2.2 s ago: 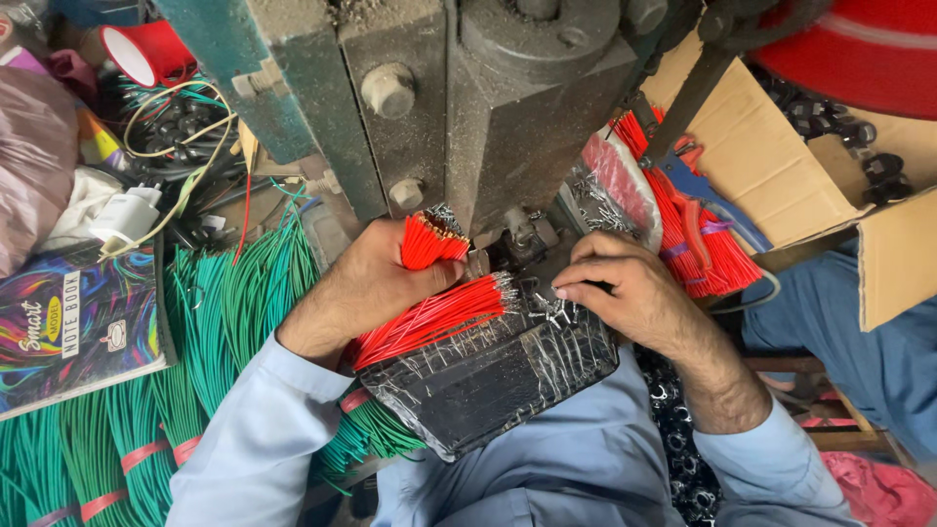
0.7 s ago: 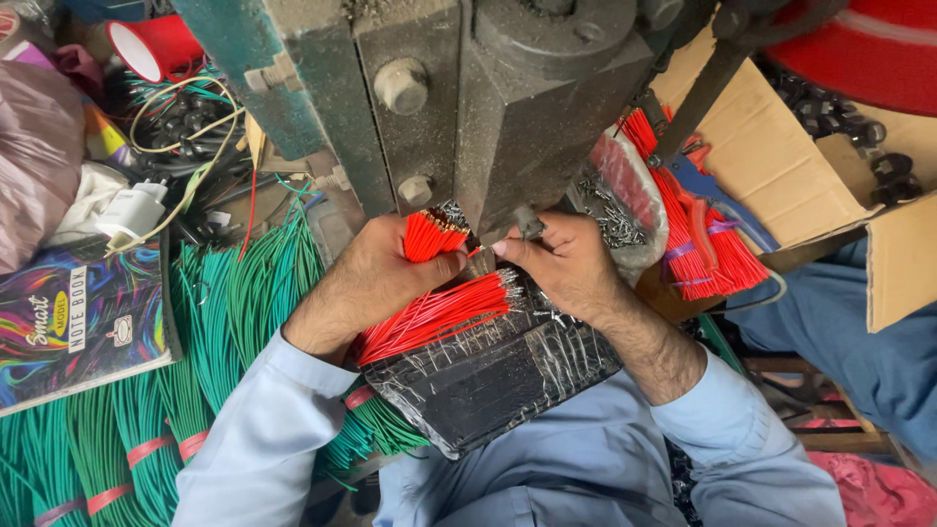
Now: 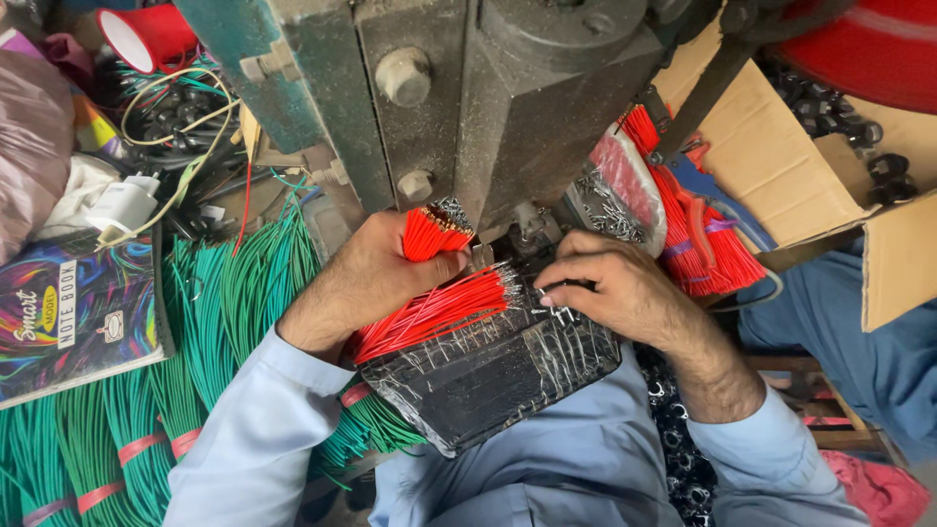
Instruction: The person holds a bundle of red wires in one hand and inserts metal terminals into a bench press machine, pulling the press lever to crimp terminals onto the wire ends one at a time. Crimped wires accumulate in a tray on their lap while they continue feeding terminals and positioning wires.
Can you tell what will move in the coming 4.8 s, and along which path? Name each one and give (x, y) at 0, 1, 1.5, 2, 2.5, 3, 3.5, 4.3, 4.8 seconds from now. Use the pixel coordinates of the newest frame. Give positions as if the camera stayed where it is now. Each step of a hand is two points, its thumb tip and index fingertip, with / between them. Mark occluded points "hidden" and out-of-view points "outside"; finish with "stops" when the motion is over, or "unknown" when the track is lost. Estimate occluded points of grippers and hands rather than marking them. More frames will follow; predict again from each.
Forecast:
right hand: (551, 299)/(547, 282) (501, 246)/(510, 250) (523, 265)/(513, 257) (570, 285)/(567, 273) (534, 245)/(519, 234) (501, 246)/(504, 247) (505, 258)/(499, 248) (560, 268)/(549, 253) (543, 250)/(537, 242)

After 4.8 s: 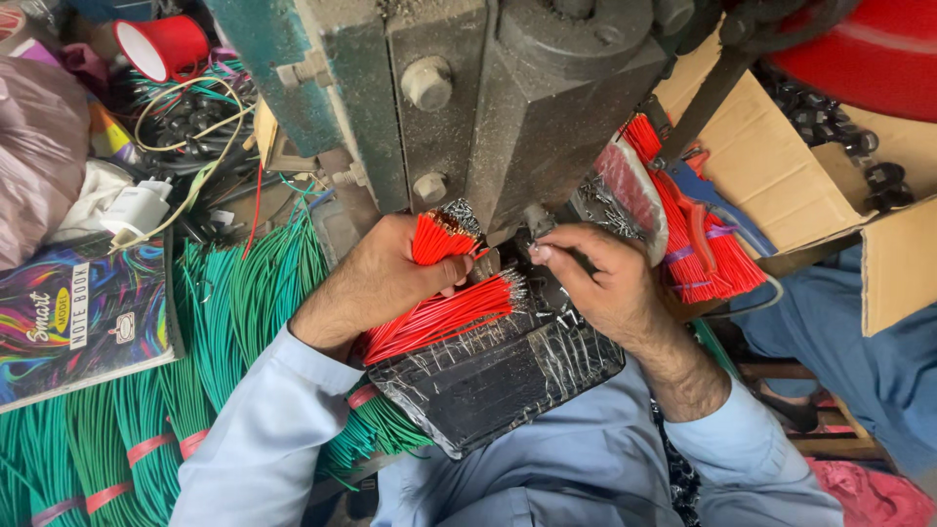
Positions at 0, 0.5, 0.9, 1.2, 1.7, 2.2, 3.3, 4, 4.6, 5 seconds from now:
right hand: (550, 253)/(545, 245) (508, 249)/(511, 250) (510, 247)/(510, 247) (524, 267)/(516, 262) (570, 298)/(570, 285) (525, 249)/(520, 244) (545, 280)/(536, 270) (526, 248)/(520, 240) (513, 246)/(514, 247) (533, 276)/(525, 267)

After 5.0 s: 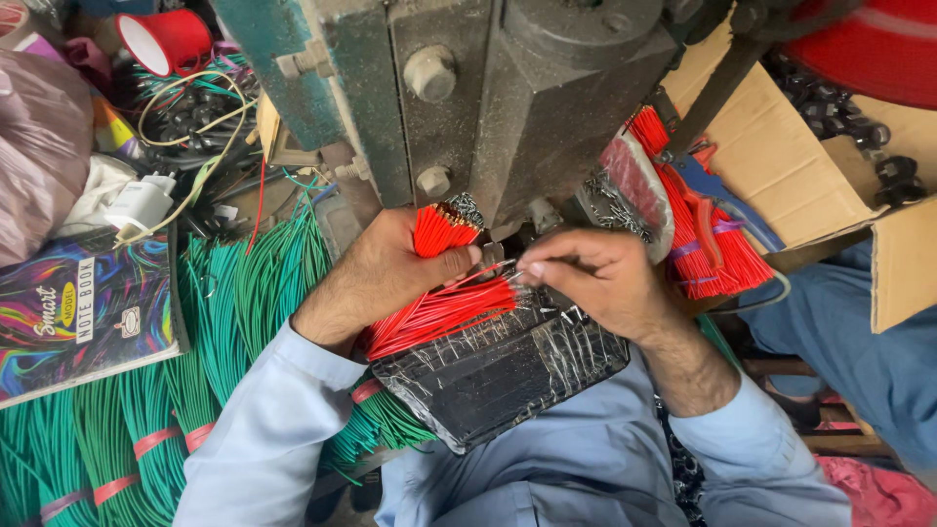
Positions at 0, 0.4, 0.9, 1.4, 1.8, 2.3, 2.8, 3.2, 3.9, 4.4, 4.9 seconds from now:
left hand: (471, 261)/(467, 262) (469, 269)/(476, 259) (464, 258)/(468, 256) (472, 257)/(471, 243) (473, 255)/(475, 246) (474, 265)/(481, 252) (469, 257)/(473, 251) (466, 256)/(470, 251) (484, 275)/(485, 265) (467, 262)/(474, 253) (462, 258)/(470, 254)
right hand: (536, 271)/(528, 262) (558, 278)/(554, 270) (518, 239)/(519, 235) (512, 243)/(519, 248) (512, 245)/(512, 243) (560, 277)/(556, 268) (519, 242)/(518, 240) (518, 242)/(518, 239) (579, 290)/(574, 281) (526, 242)/(525, 236) (513, 243)/(524, 247)

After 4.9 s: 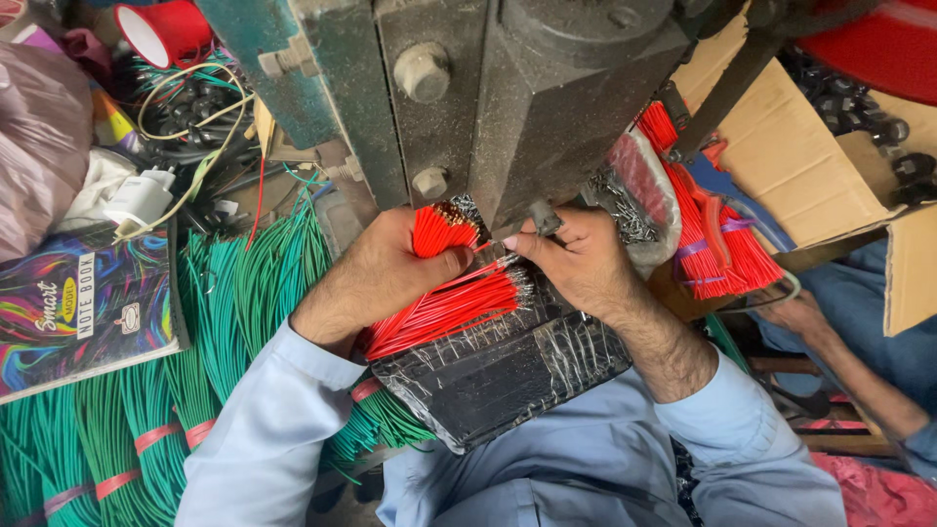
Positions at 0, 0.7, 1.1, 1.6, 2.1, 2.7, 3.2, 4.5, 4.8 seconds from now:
right hand: (514, 242)/(525, 246) (551, 274)/(543, 265) (576, 288)/(577, 271) (553, 242)/(539, 236) (519, 235)/(522, 234) (516, 240)/(522, 242) (514, 244)/(518, 245) (522, 239)/(521, 234) (514, 244)/(520, 245)

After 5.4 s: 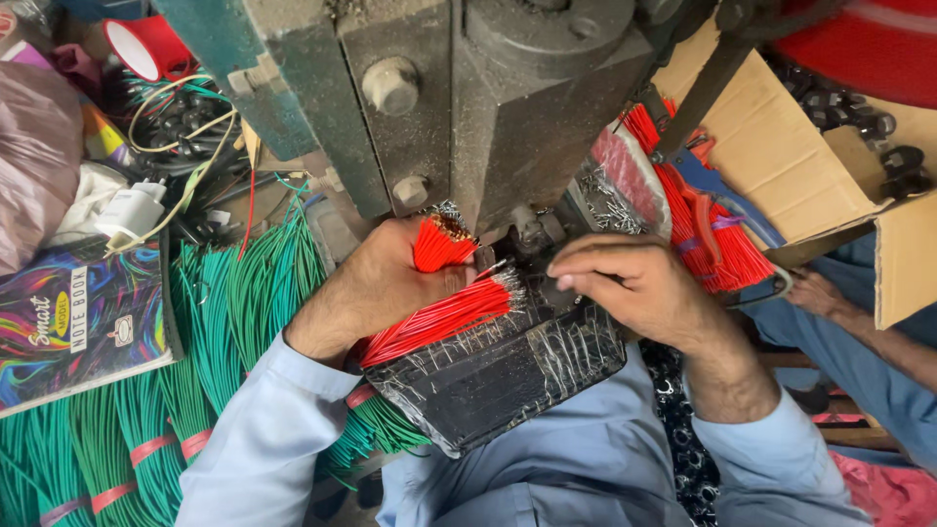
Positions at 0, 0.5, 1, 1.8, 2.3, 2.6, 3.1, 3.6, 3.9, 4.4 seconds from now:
handful of small silver terminals: hidden hidden hidden hidden hidden hidden hidden hidden (609, 243) (560, 296)
right hand: (568, 288)/(555, 279) (530, 247)/(521, 238) (506, 248)/(512, 249) (606, 225)/(594, 181) (637, 261)/(624, 241) (677, 230)/(646, 205) (624, 232)/(595, 197) (636, 210)/(616, 195) (613, 240)/(599, 232) (566, 298)/(554, 285)

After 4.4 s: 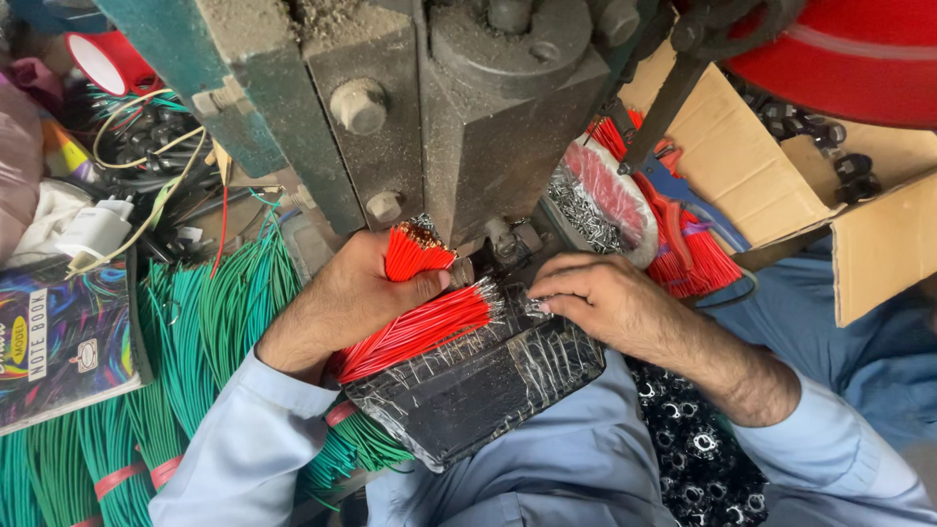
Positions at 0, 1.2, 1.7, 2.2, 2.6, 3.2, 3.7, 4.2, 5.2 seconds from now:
right hand: (545, 307)/(532, 295) (550, 308)/(549, 299) (565, 301)/(557, 284) (560, 297)/(557, 285) (564, 283)/(557, 276) (491, 255)/(486, 252) (485, 255)/(491, 256) (479, 256)/(484, 255) (519, 250)/(510, 248)

